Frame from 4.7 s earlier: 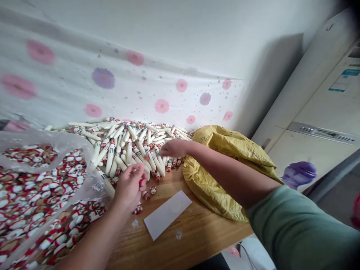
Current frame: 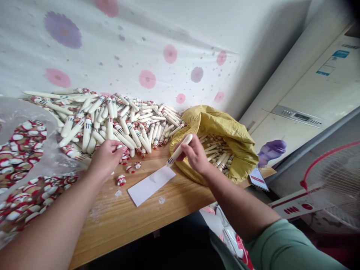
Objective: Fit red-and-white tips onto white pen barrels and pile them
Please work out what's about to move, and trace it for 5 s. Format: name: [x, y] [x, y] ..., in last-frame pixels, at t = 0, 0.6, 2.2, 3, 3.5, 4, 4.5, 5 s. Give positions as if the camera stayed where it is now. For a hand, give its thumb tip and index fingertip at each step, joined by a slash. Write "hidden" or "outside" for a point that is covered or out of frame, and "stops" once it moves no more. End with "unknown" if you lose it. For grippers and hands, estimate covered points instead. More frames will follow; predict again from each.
white pen barrel: hidden hidden hidden hidden hidden [204, 137] [170, 161] [179, 153]
red-and-white pen tip: [120, 147] [145, 159] hidden hidden hidden hidden hidden hidden
red-and-white pen tip: hidden hidden hidden hidden [134, 159] [95, 146] [142, 156] [142, 160]
left hand: [129, 148]/[125, 146] [149, 163]/[146, 164] [129, 157]/[128, 150] [138, 164]/[136, 165] [142, 158]/[135, 163] [94, 138]/[95, 142] [143, 154]/[144, 155] [148, 162]/[144, 165]
right hand: [183, 144]/[185, 144] [177, 146]/[181, 145] [161, 116]/[159, 115] [156, 152]/[150, 154] [203, 146]/[195, 141] [203, 134]/[201, 131] [166, 156]/[170, 158] [182, 142]/[184, 144]

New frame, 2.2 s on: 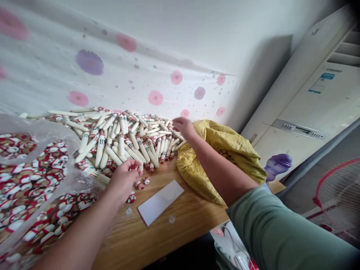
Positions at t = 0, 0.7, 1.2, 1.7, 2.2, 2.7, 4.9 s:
white pen barrel: hidden hidden hidden [210, 152] [180, 177] [188, 169] hidden
red-and-white pen tip: hidden hidden [144, 175] [110, 162] [152, 172] [152, 176] hidden
left hand: [141, 173]/[140, 166] [147, 180]/[144, 181] [151, 174]/[145, 179] [109, 155]/[111, 159] [154, 170]/[154, 170] [158, 178]/[154, 181] [147, 161]/[146, 164]
right hand: [170, 133]/[168, 132] [165, 168]/[159, 169] [208, 160]/[201, 155] [210, 149]/[208, 146] [176, 173]/[179, 174] [191, 158]/[192, 159] [215, 151]/[214, 151]

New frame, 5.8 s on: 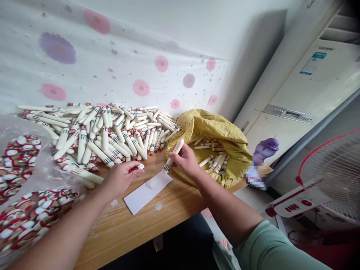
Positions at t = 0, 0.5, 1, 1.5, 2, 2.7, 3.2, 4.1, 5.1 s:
white pen barrel: [173, 155] [172, 154] [168, 157] [160, 150] hidden hidden hidden hidden hidden
white pen barrel: hidden hidden hidden hidden hidden hidden [166, 168] [169, 157] [110, 105]
red-and-white pen tip: [141, 167] [148, 173] [150, 173] [146, 171] hidden hidden hidden hidden hidden
red-and-white pen tip: hidden hidden hidden hidden hidden [131, 158] [141, 168] [147, 171] hidden
left hand: [144, 168]/[142, 171] [150, 175]/[140, 184] [152, 176]/[142, 186] [150, 172]/[142, 183] [112, 160]/[102, 158] [135, 158]/[132, 155] [143, 167]/[139, 167] [151, 171]/[147, 175] [117, 159]/[114, 155]
right hand: [167, 155]/[173, 154] [167, 151]/[173, 150] [166, 151]/[171, 151] [154, 145]/[159, 147] unknown

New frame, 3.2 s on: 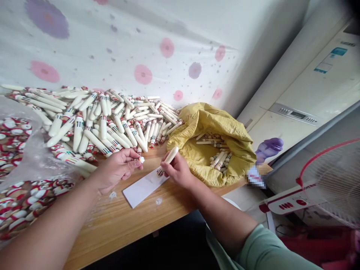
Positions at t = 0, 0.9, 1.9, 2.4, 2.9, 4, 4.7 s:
white pen barrel: [168, 161] [172, 150] [108, 88] hidden hidden hidden hidden
white pen barrel: hidden hidden hidden [206, 140] hidden [172, 146] [141, 120]
red-and-white pen tip: [141, 160] [148, 164] hidden hidden hidden hidden hidden
red-and-white pen tip: hidden hidden hidden [119, 151] [128, 147] [145, 160] [129, 142]
left hand: [143, 159]/[139, 158] [152, 164]/[148, 168] [115, 150]/[113, 145] [123, 157]/[120, 146] [131, 153]/[131, 145] [147, 160]/[142, 167] [121, 143]/[125, 149]
right hand: [161, 163]/[165, 162] [167, 142]/[172, 148] [123, 84]/[128, 88] [218, 151]/[212, 151] unknown

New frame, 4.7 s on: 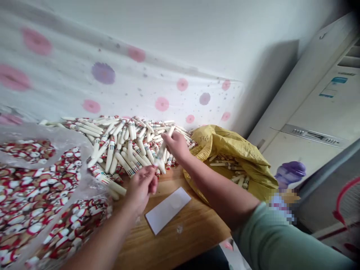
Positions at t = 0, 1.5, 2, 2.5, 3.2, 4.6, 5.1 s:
white pen barrel: hidden hidden [228, 160] [224, 157] [210, 152] [201, 168] [200, 175]
red-and-white pen tip: hidden hidden hidden [140, 188] [123, 158] [173, 172] [175, 174]
right hand: [160, 129]/[163, 138] [222, 171]/[218, 168] [226, 163]/[223, 157] [223, 163]/[220, 151] [212, 166]/[204, 150] [198, 165]/[201, 167] [193, 172]/[197, 177]

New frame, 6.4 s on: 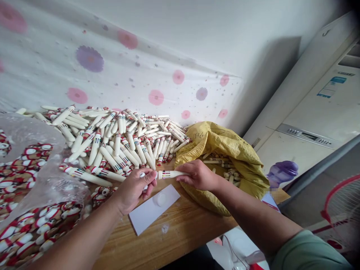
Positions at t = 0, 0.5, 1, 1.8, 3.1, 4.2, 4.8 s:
white pen barrel: hidden hidden hidden [185, 184] [175, 177] hidden hidden
red-and-white pen tip: hidden hidden [140, 164] [152, 169] [161, 180] hidden hidden
red-and-white pen tip: hidden hidden hidden hidden hidden [146, 162] [155, 167]
left hand: [159, 171]/[155, 184] [144, 155]/[143, 166] [144, 159]/[142, 160] [158, 169]/[154, 170] [164, 178]/[155, 190] [149, 163]/[148, 161] [158, 171]/[154, 166]
right hand: [176, 180]/[172, 176] [161, 154]/[166, 157] [173, 146]/[169, 147] [191, 185]/[186, 179] [180, 179]/[175, 174] [227, 177]/[220, 176] [207, 158]/[204, 155]

